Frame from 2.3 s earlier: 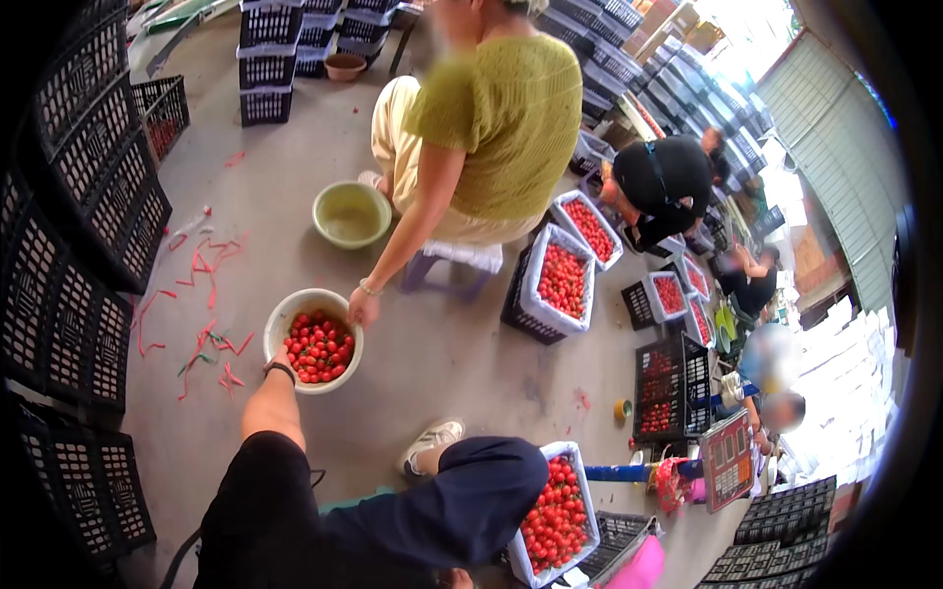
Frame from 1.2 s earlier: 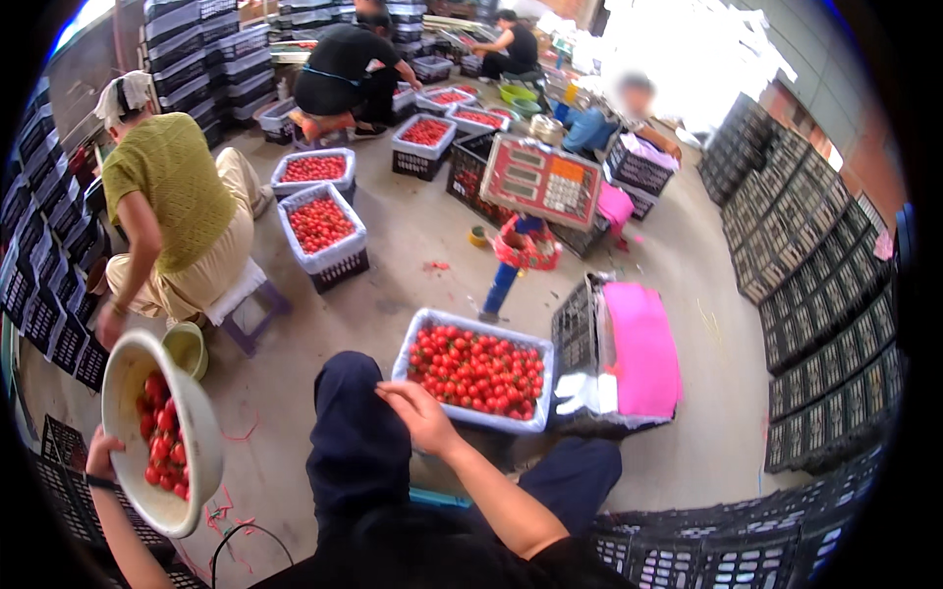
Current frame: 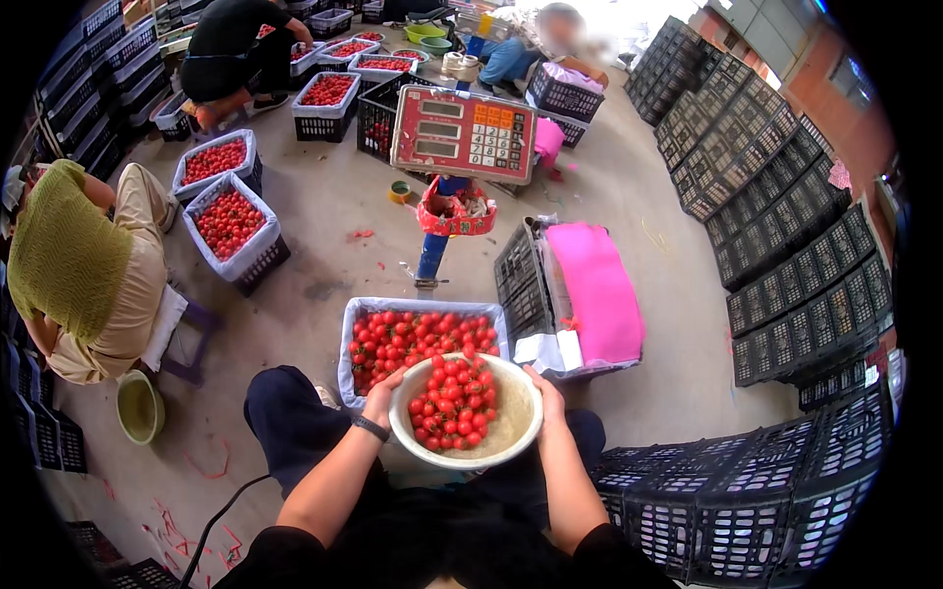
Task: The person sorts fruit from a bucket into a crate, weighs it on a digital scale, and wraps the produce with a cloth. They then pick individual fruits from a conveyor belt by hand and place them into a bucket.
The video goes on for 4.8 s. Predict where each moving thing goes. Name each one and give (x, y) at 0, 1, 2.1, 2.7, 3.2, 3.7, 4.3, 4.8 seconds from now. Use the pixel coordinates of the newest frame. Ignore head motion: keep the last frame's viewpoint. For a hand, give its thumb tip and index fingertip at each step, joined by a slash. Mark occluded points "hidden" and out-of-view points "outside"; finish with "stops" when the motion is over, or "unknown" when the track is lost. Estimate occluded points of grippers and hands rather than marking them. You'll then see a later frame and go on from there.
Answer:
white plastic bowl: (466, 411) (484, 416) (431, 364) (223, 359) (256, 446) (227, 430) stops
left hand: (401, 375)/(416, 364) (423, 381)/(440, 372) (362, 378)/(369, 360) (232, 395)/(231, 388) (283, 468)/(288, 464) (267, 327)/(264, 307) (385, 374)/(376, 339) (404, 337)/(406, 321)
right hand: (536, 378)/(523, 366) (552, 383)/(540, 371) (529, 316)/(509, 304) (398, 361)/(400, 333) (472, 351)/(476, 334) (471, 363)/(478, 342) (554, 266)/(565, 256) (562, 258)/(570, 255)

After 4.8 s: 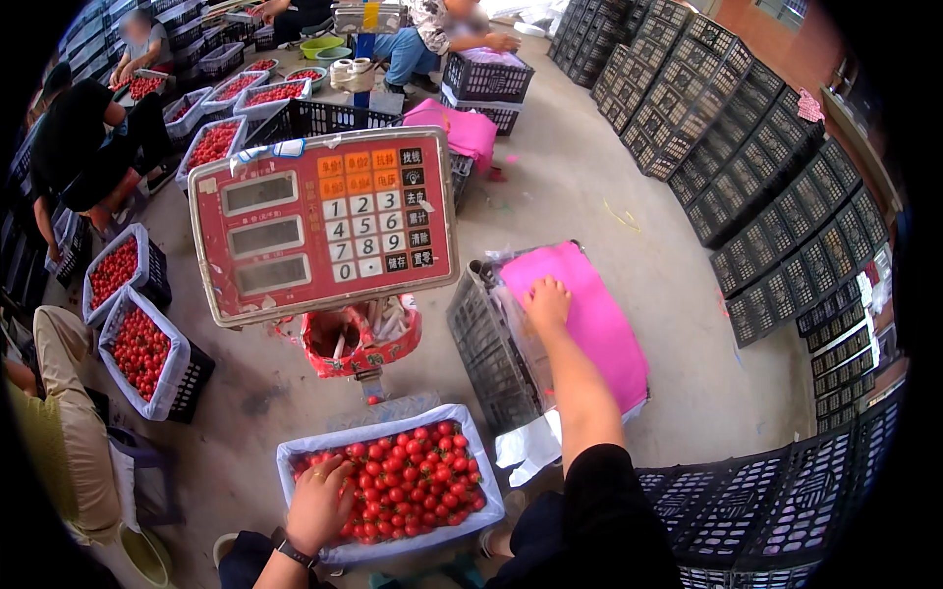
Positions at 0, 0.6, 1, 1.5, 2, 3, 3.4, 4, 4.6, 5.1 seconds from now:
pink sheet: (578, 324) (580, 324) (581, 324) (580, 325) (582, 321) (737, 387) (493, 543) (401, 492) (411, 512) (369, 566)
right hand: (527, 296)/(536, 289) (526, 293)/(531, 293) (527, 292)/(532, 293) (534, 290)/(539, 288) (548, 285)/(550, 275) (833, 374)/(852, 344) (690, 507)/(731, 467) (553, 482)/(576, 452) (459, 513)/(479, 486) outside

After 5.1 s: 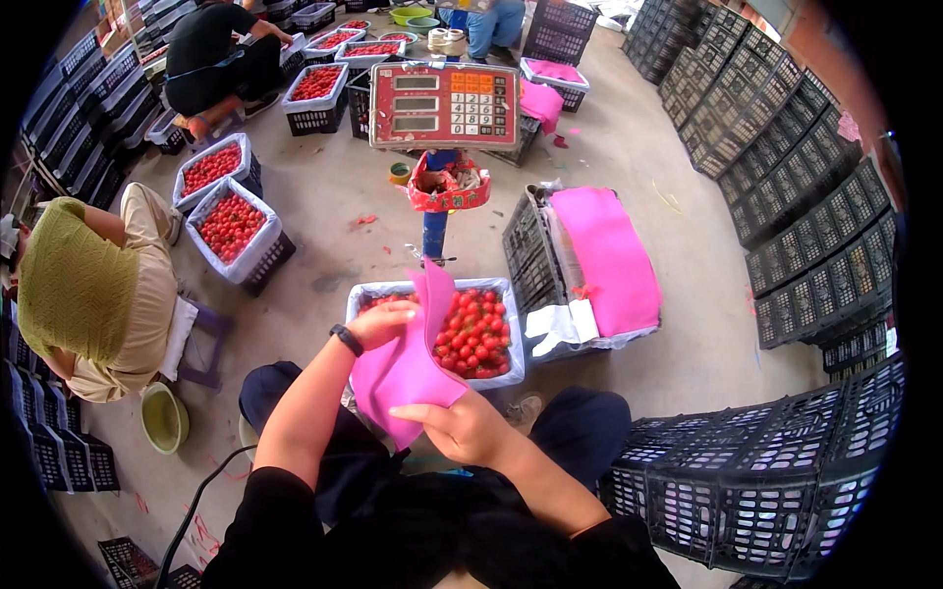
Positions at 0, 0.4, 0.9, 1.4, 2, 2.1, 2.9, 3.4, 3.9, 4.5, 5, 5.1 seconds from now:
pink sheet: (408, 368) (412, 365) (430, 348) (415, 373) (419, 321) (428, 322) (431, 333) stops
white cloth crate liner: (449, 331) (449, 331) (449, 331) (449, 331) (449, 331) (449, 331) (449, 331) (431, 332) (432, 344) (444, 332) (431, 314) (424, 306)
left hand: (412, 314)/(424, 314) (355, 305)/(372, 300) (368, 310)/(372, 316) (373, 325)/(374, 312) (355, 345)/(369, 338) (356, 339)/(360, 334) (390, 349)/(380, 326) (356, 379)/(362, 379) (354, 387)/(357, 387) (351, 310)/(366, 322) (349, 313)/(350, 314) (341, 302)/(339, 304)
right hand: (423, 424)/(400, 412) (466, 414)/(454, 403) (499, 384)/(514, 358) (417, 381)/(422, 360) (468, 314)/(463, 291) (497, 319)/(498, 301) (483, 328)/(494, 304) (518, 372)/(513, 371) (527, 370)/(526, 371) (526, 307)/(517, 320) (512, 303)/(510, 308) (511, 291)/(512, 293)

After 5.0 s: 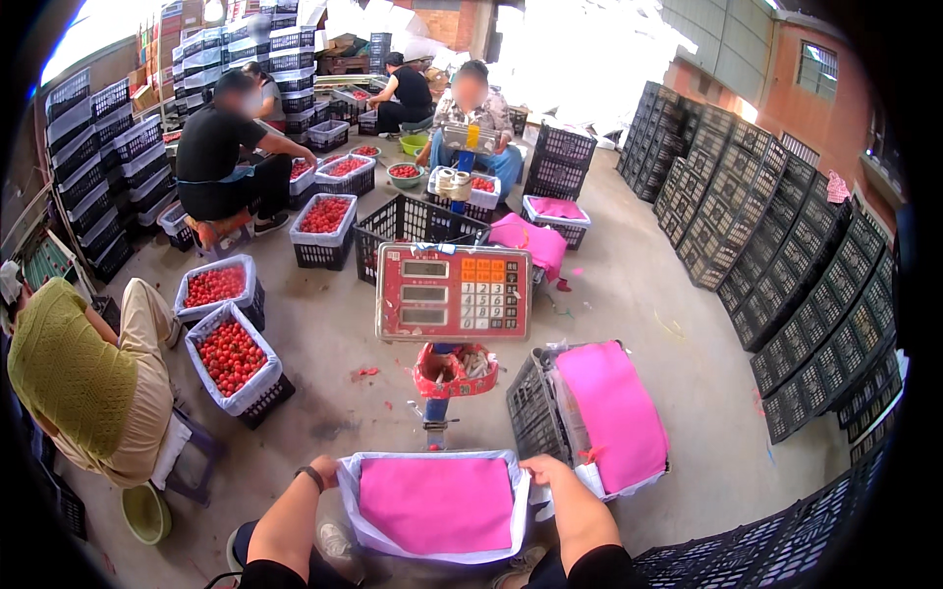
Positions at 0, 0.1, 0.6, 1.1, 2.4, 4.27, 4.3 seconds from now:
white cloth crate liner: (435, 507) (428, 505) (437, 529) (435, 520) (394, 537) (422, 525) (421, 525)
left hand: (345, 465)/(346, 467) (337, 456)/(335, 457) (338, 480)/(329, 471) (490, 505)/(492, 497) (429, 499)/(408, 470) (392, 505)/(390, 493) (391, 503)/(388, 491)
right hand: (513, 460)/(511, 464) (512, 450)/(513, 452) (529, 478)/(532, 480) (529, 462)/(525, 467) (471, 508)/(485, 485) (382, 506)/(388, 510) (380, 508)/(386, 511)

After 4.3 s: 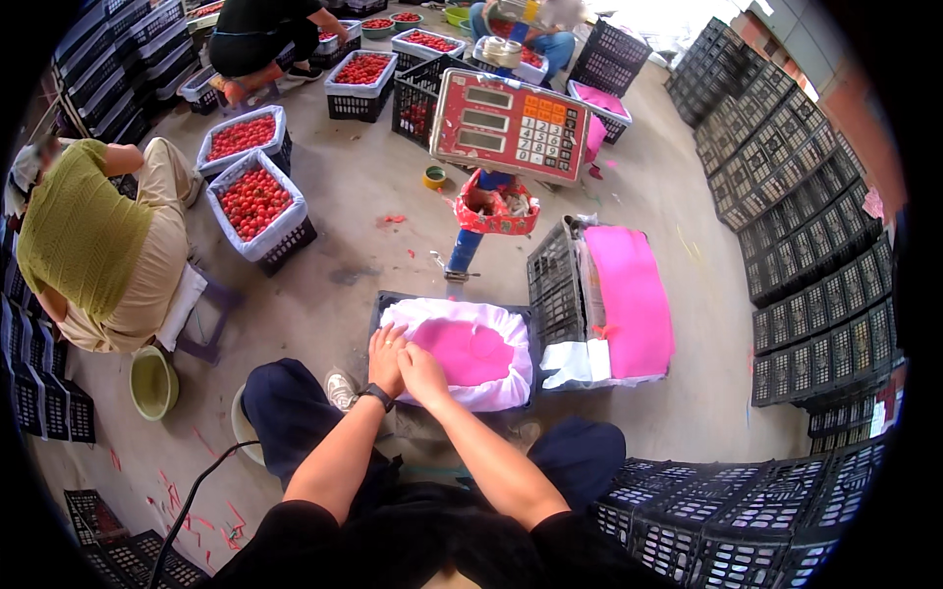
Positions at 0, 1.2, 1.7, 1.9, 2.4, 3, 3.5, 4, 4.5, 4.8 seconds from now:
left hand: (409, 350)/(407, 338) (438, 347)/(434, 328) (503, 355)/(504, 336) (495, 354)/(495, 338) (440, 340)/(422, 325) (463, 342)/(471, 338) (459, 335)/(472, 335) (444, 320)/(460, 335) (459, 329)/(463, 312) (439, 320)/(440, 341)
right hand: (399, 353)/(403, 358) (493, 339)/(496, 338) (505, 340)/(501, 340) (471, 346)/(473, 343) (483, 319)/(478, 321) (408, 351)/(401, 344) (484, 336)/(475, 333) (464, 382)/(457, 383) (475, 317)/(467, 323) (477, 314)/(482, 330)

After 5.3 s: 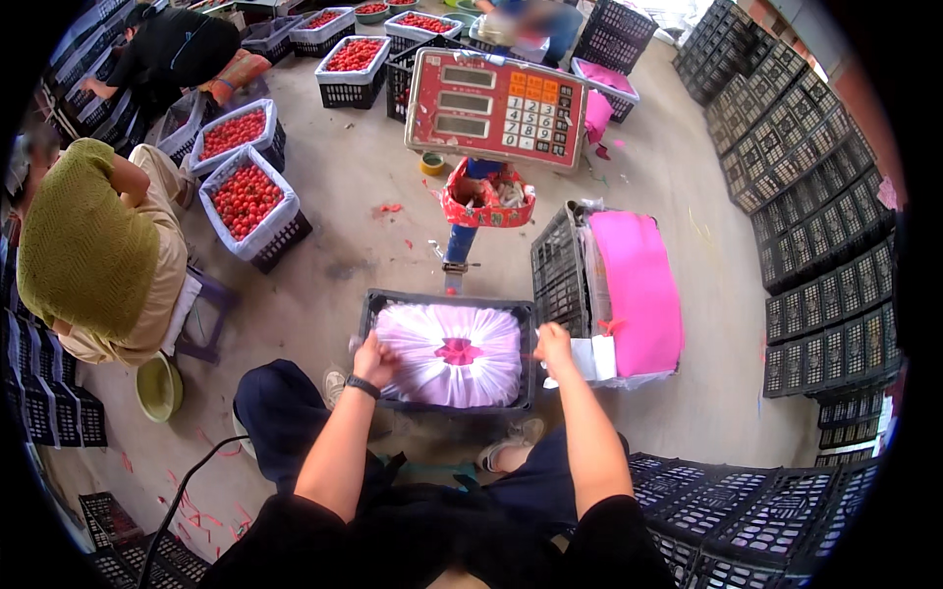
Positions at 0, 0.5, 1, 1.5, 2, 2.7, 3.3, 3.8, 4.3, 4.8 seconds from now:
left hand: (374, 322)/(379, 343) (475, 334)/(478, 321) (441, 327)/(449, 333) (471, 348)/(468, 353) (462, 325)/(471, 347) (461, 335)/(458, 339) (458, 329)/(459, 333) (454, 327)/(461, 331) (421, 340)/(418, 353) (391, 350)/(383, 335)
right hand: (537, 323)/(539, 335) (465, 337)/(468, 344) (500, 338)/(512, 340) (477, 330)/(487, 335) (479, 342)/(476, 338) (459, 346)/(457, 329) (461, 346)/(462, 330) (462, 342)/(465, 336) (477, 341)/(481, 343) (580, 356)/(606, 353)

